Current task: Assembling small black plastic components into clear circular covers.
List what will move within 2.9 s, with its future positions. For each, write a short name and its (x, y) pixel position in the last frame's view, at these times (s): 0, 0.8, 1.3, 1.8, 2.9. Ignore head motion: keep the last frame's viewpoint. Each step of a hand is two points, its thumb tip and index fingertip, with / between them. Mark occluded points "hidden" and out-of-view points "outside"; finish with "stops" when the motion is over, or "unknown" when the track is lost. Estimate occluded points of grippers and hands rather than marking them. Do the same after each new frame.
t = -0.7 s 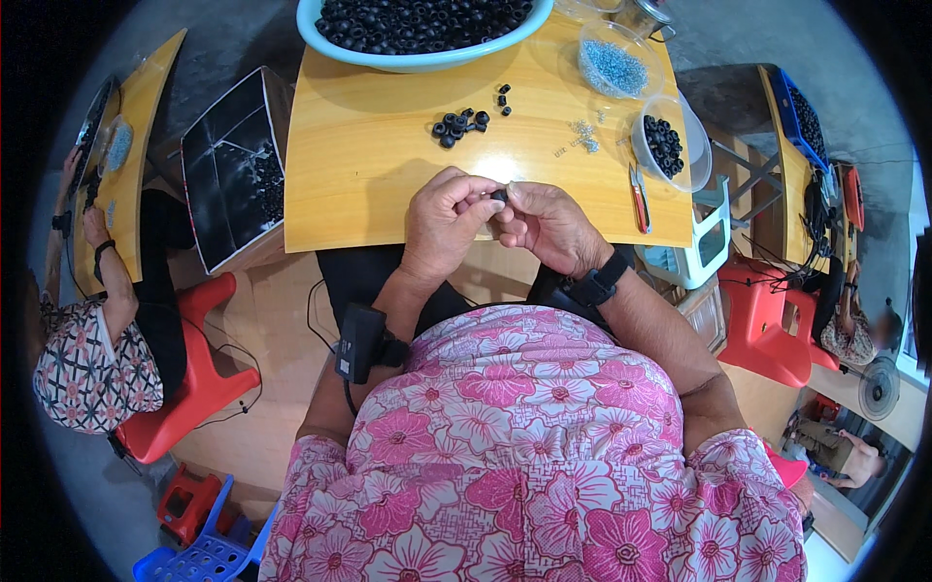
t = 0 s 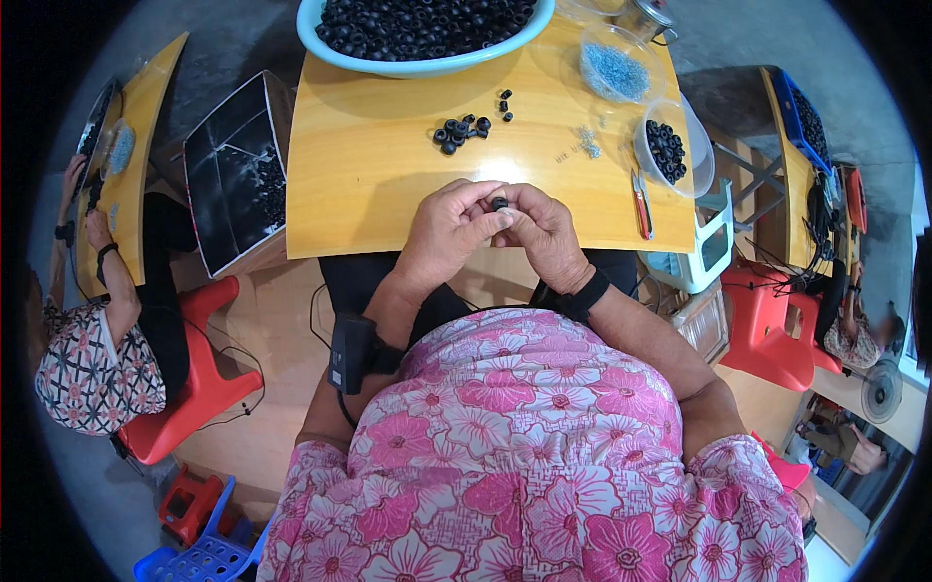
left hand: (507, 219)/(506, 191) (496, 210)/(497, 198) stops
right hand: (503, 211)/(490, 199) (517, 189)/(501, 203) (509, 191)/(496, 201) (515, 185)/(503, 189) (508, 196)/(494, 210)

